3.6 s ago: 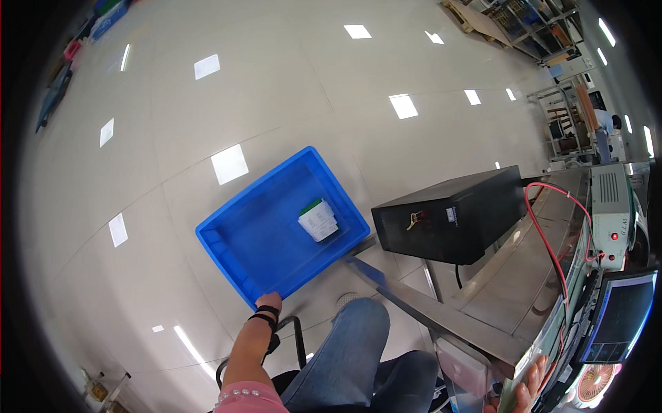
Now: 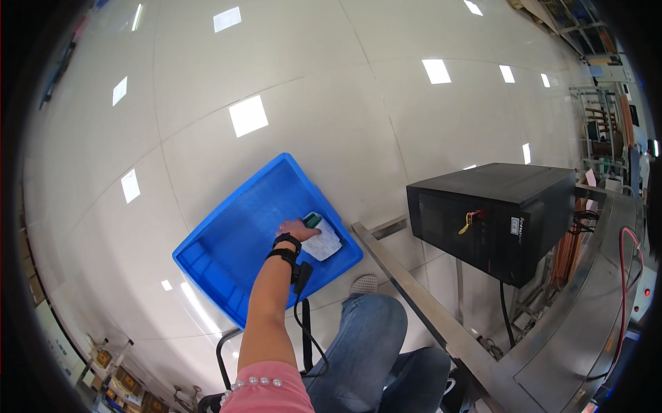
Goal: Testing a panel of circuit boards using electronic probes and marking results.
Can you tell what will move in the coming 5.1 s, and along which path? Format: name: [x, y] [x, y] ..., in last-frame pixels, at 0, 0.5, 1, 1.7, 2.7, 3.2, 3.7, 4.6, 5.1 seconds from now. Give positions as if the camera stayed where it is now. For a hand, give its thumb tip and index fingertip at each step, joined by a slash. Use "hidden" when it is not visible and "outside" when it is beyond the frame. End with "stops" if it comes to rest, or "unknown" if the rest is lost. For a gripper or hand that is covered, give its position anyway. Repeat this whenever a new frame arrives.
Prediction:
blue plastic bin: [265, 237] [265, 237] [265, 237] [265, 237] [278, 232] [285, 224] [276, 226] [281, 185] [363, 285]
stack of green circuit boards: [320, 236] [330, 249] [314, 248] [350, 331] outside outside outside outside outside
long printed paper strip: [322, 242] [331, 258] [319, 251] [334, 334] outside outside outside outside outside
left hand: [320, 233]/[299, 225] [332, 256]/[316, 231] [312, 256]/[299, 239] outside/[340, 404] [235, 292]/[239, 281] [240, 270]/[231, 260] [227, 206]/[221, 200] [237, 213]/[240, 201] [243, 208]/[252, 185]

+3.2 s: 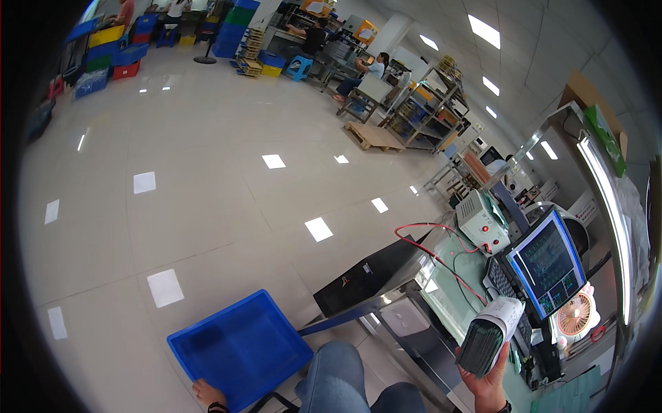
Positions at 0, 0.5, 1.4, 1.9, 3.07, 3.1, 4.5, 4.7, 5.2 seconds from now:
blue plastic bin: [240, 349] [234, 347] [237, 309] [300, 312] stops
stack of green circuit boards: [486, 339] [484, 343] [477, 351] [521, 358] [515, 367] [515, 367] [516, 367] [517, 366] [510, 382]
long printed paper strip: [501, 315] [499, 325] [489, 336] [520, 358] [515, 368] [515, 368] [514, 366] [516, 365] [509, 381]
left hand: [212, 387]/[202, 381] [195, 334]/[188, 330] [207, 334]/[206, 327] [236, 296]/[236, 287] [504, 375]/[510, 347] [502, 375]/[508, 348] [518, 359]/[504, 360] [523, 357]/[508, 360] [522, 366]/[502, 371]
right hand: [510, 341]/[479, 333] [507, 344]/[477, 336] [496, 357]/[470, 344] [525, 368]/[517, 355] [517, 385]/[529, 355] [518, 386]/[531, 354] [540, 352]/[522, 353] [537, 357]/[515, 356] [519, 382]/[513, 367]

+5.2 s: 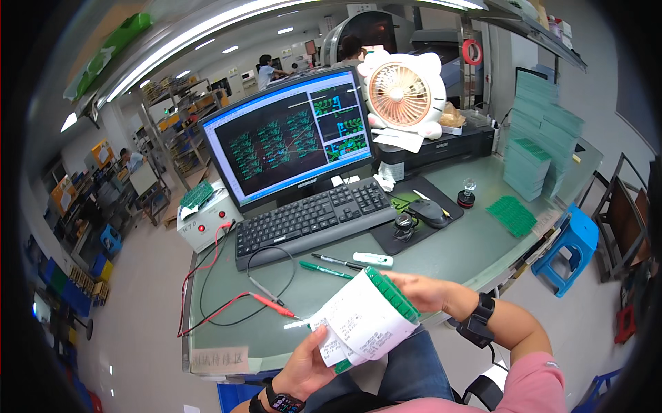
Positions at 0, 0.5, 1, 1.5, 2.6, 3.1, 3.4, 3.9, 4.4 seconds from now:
stack of green circuit boards: [367, 318] [370, 327] [374, 329] [386, 341] [387, 356] [388, 341] [390, 341] [380, 340] [382, 348]
long printed paper strip: [362, 321] [406, 313] [382, 321] [373, 346] [427, 348] [419, 337] [388, 342] [411, 325] [388, 342]
left hand: [323, 325]/[345, 314] [330, 334]/[353, 327] [322, 327]/[346, 324] [332, 341]/[353, 337] [350, 351]/[380, 346] [342, 339]/[368, 334] [344, 340]/[370, 334] [334, 338]/[361, 331] [340, 339]/[366, 333]
right hand: [386, 297]/[365, 281] [425, 249]/[416, 246] [543, 252]/[548, 229] [414, 313]/[388, 288] [448, 248]/[447, 238] [579, 255]/[582, 239] [435, 339]/[425, 279] [548, 243]/[553, 235] [421, 323]/[414, 291]

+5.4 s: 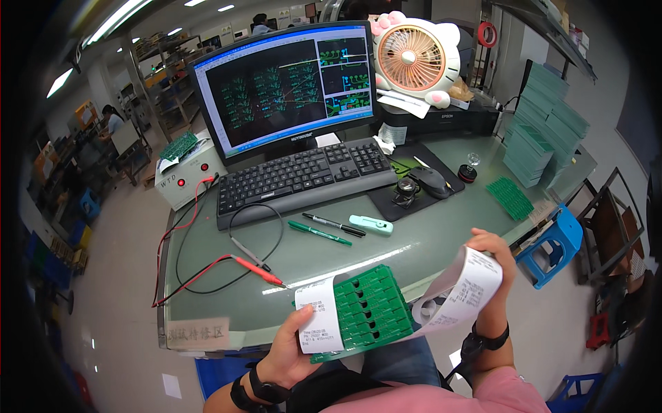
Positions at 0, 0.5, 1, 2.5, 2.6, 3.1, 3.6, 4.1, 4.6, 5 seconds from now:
stack of green circuit boards: [355, 314] [344, 312] [334, 287] [347, 286] stops
long printed paper strip: [455, 297] [490, 262] [564, 284] [432, 259] [429, 258] [437, 289] [402, 253] [408, 288] [414, 304] [493, 300]
left hand: [308, 306]/[336, 298] [281, 298]/[325, 294] [307, 264]/[327, 274] [418, 195]/[438, 179] [415, 194]/[435, 177] [460, 241]/[471, 223] [404, 202]/[432, 185] [415, 231]/[444, 220] [421, 262]/[443, 256] [377, 311]/[408, 305]
right hand: [460, 259]/[469, 248] [532, 218]/[539, 210] [608, 237]/[610, 223] [485, 329]/[482, 328] [488, 333]/[484, 333] [443, 307]/[441, 293] [477, 329]/[478, 321] [421, 326]/[412, 312] [427, 328]/[417, 313] [514, 254]/[498, 256]

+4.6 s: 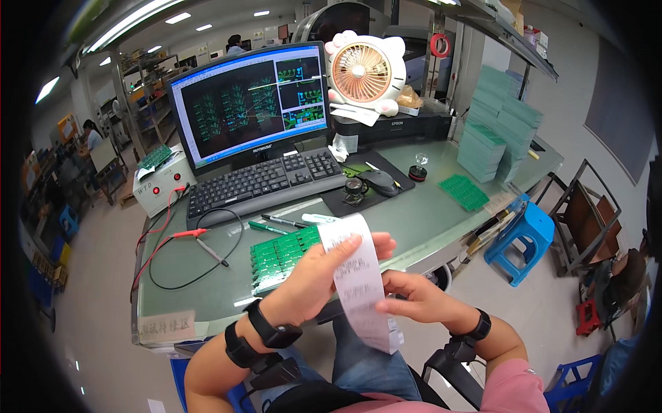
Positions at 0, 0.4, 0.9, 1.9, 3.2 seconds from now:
long printed paper strip: [359, 281] [432, 267] [415, 276] [350, 284] [355, 317]
left hand: [355, 234]/[382, 234] [322, 285]/[345, 273] [367, 291]/[377, 283] [323, 269]/[329, 269] [349, 306]/[344, 276]
right hand: [377, 307]/[368, 294] [446, 220]/[430, 224] [426, 236]/[409, 238] [362, 296]/[369, 292] [376, 314]/[358, 284]

